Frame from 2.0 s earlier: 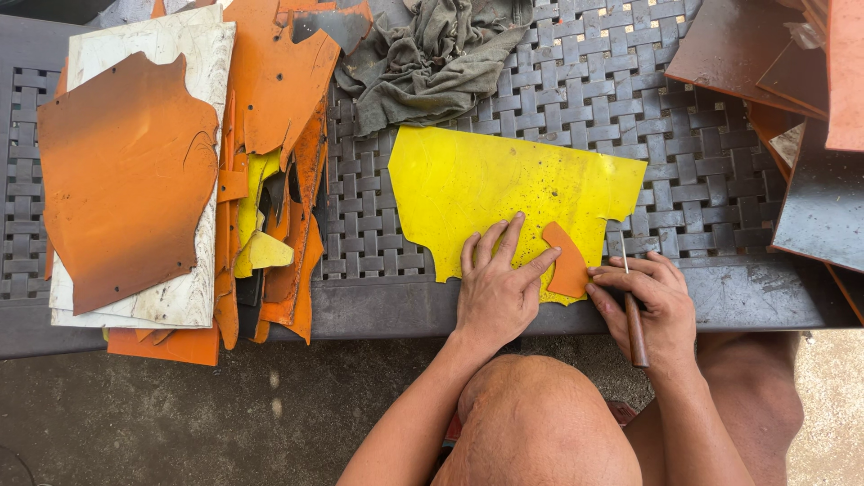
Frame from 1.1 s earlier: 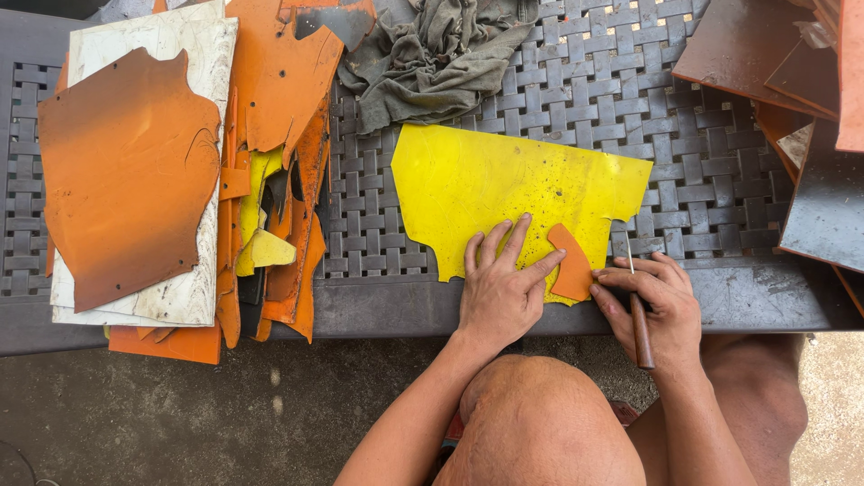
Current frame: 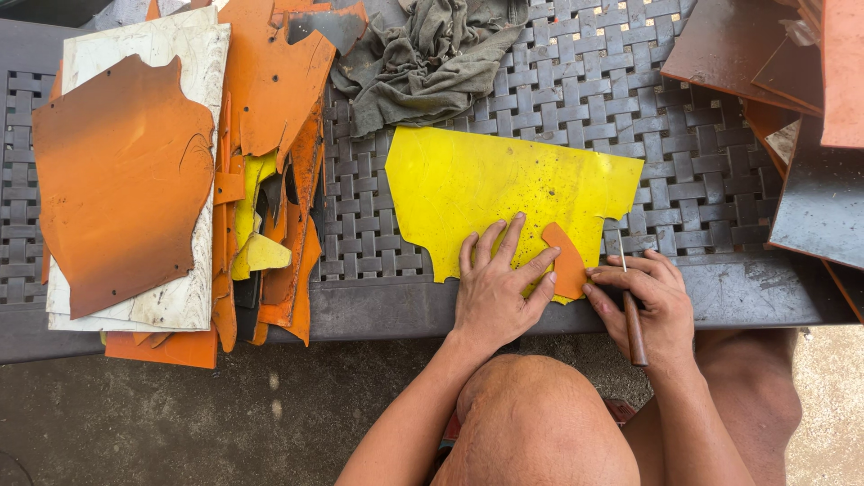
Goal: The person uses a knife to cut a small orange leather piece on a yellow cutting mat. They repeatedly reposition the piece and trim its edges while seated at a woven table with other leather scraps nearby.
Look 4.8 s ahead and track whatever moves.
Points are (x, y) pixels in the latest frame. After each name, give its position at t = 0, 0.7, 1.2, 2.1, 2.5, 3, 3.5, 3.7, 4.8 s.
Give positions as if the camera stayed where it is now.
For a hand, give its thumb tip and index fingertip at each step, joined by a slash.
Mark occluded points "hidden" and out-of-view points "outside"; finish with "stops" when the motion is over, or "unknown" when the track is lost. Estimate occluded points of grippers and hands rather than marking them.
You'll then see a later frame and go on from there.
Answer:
small curved orange leather piece: (567, 261) (595, 238) (572, 241) (565, 261) (566, 261) (574, 256) (550, 264) (556, 262) (562, 260)
wooden-handled awl-like knife: (630, 309) (637, 306) (607, 287) (628, 308) (633, 300) (617, 293) (604, 295) (605, 291) (637, 312)
left hand: (550, 281)/(555, 253) (525, 275)/(529, 232) (537, 282)/(556, 261) (560, 290)/(550, 256) (559, 294)/(544, 257) (546, 272)/(522, 224) (561, 294)/(551, 265) (562, 302)/(559, 267) (551, 287)/(536, 245)
right hand: (586, 292)/(596, 277) (598, 269)/(613, 273) (575, 272)/(590, 257) (585, 297)/(620, 300) (598, 282)/(620, 289) (577, 289)/(617, 283) (578, 276)/(594, 275) (580, 270)/(598, 273) (588, 305)/(634, 306)

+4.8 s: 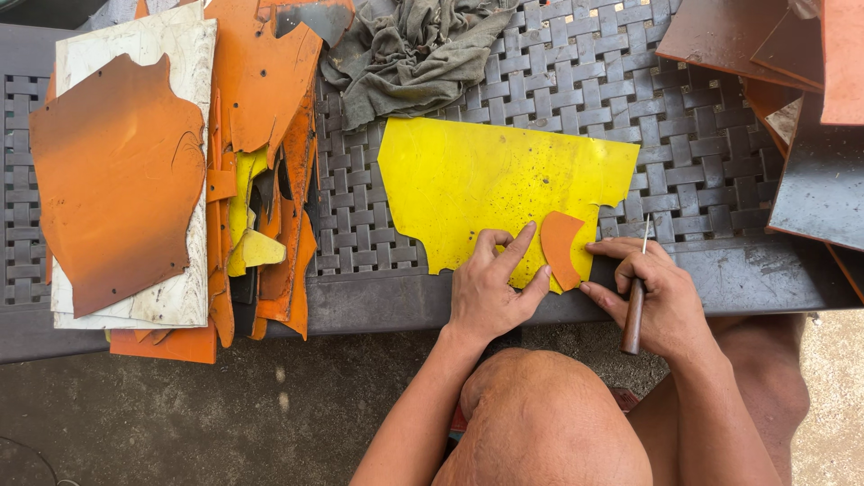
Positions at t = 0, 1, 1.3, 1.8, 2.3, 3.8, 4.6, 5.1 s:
wooden-handled awl-like knife: (636, 297) (633, 295) (596, 300) (649, 302) (616, 287) stops
left hand: (549, 275)/(532, 233) (560, 280)/(538, 247) (545, 272)/(540, 239) (550, 263)/(529, 223) (557, 280)/(543, 240) (554, 277)/(549, 242) stops
right hand: (586, 292)/(632, 291) (591, 283)/(627, 289) (562, 299)/(597, 293) (614, 270)/(632, 288) (572, 292)/(613, 287) (571, 284)/(604, 285) (573, 282)/(611, 281) (572, 290)/(610, 285)

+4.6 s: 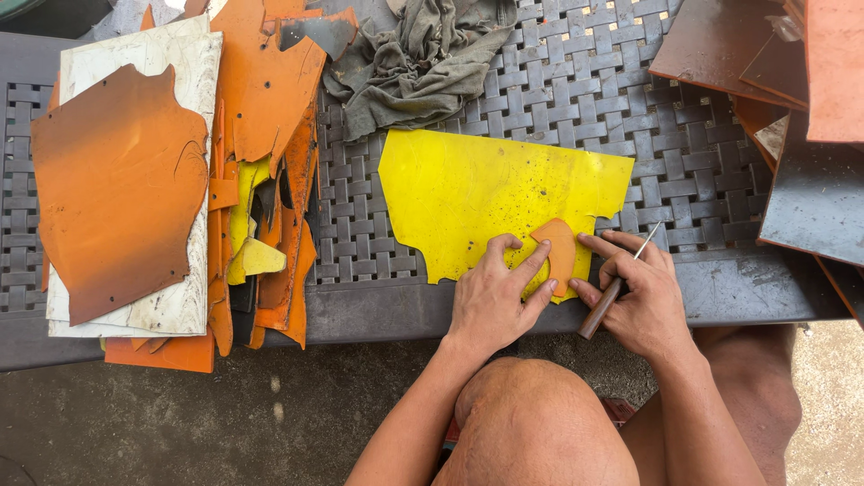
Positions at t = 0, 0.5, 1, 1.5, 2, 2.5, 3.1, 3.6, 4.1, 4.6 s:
left hand: (552, 288)/(544, 250) (548, 290)/(547, 254) (548, 289)/(547, 253) (548, 288)/(547, 254) (548, 290)/(549, 253) (546, 299)/(548, 258) (546, 302)/(549, 265) (529, 300)/(552, 264) (533, 305)/(553, 265) (541, 304)/(552, 265)
right hand: (572, 290)/(609, 290) (571, 298)/(609, 293) (570, 297)/(607, 294) (569, 297)/(609, 296) (569, 298)/(608, 295) (569, 302)/(607, 297) (567, 305)/(606, 302) (570, 308)/(610, 306) stops

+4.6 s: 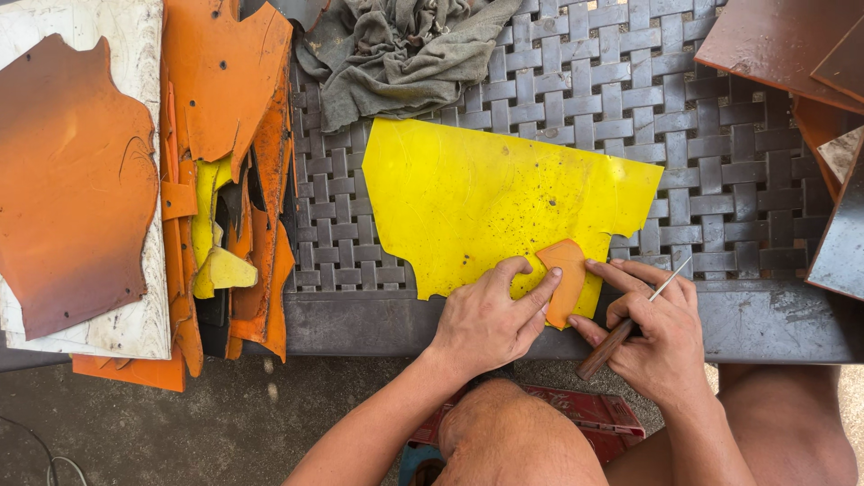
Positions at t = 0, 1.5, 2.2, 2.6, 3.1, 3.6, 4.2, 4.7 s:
small curved orange leather piece: (567, 278) (567, 279) (565, 258) (568, 258) (569, 263) (573, 253) hidden hidden
wooden-handled awl-like knife: (625, 327) (630, 331) (730, 338) (731, 301) (673, 217) (656, 267) (642, 393) (553, 411)
left hand: (541, 317)/(558, 275) (543, 319)/(558, 274) (558, 312)/(548, 301) (561, 327)/(554, 323) (550, 327)/(561, 288) (553, 303)/(547, 302) (568, 284)/(568, 277) (588, 277)/(592, 277)
right hand: (573, 327)/(622, 332) (582, 328)/(627, 329) (711, 297)/(687, 279) (691, 256)/(664, 260) (617, 200)/(605, 230) (613, 227)/(611, 247) (599, 339)/(590, 359) (533, 366)/(540, 351)

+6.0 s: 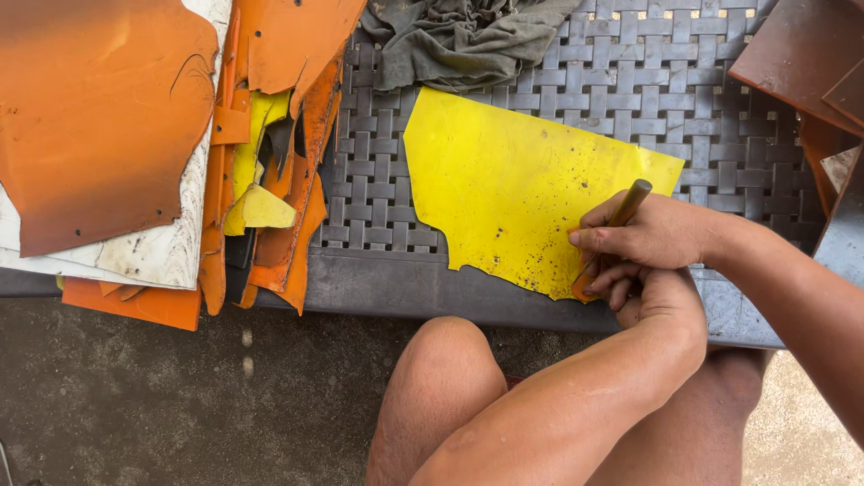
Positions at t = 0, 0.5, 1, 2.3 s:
small curved orange leather piece: (586, 279) (591, 272) (593, 262) (694, 249)
wooden-handled awl-like knife: (617, 224) (600, 216) (643, 167) (756, 318)
left hand: (601, 272)/(598, 256) (600, 273)/(597, 253) (606, 274)/(602, 251) (695, 315)/(701, 273)
right hand: (571, 233)/(593, 260) (560, 233)/(590, 255) (598, 170)/(595, 193) (739, 287)/(730, 284)

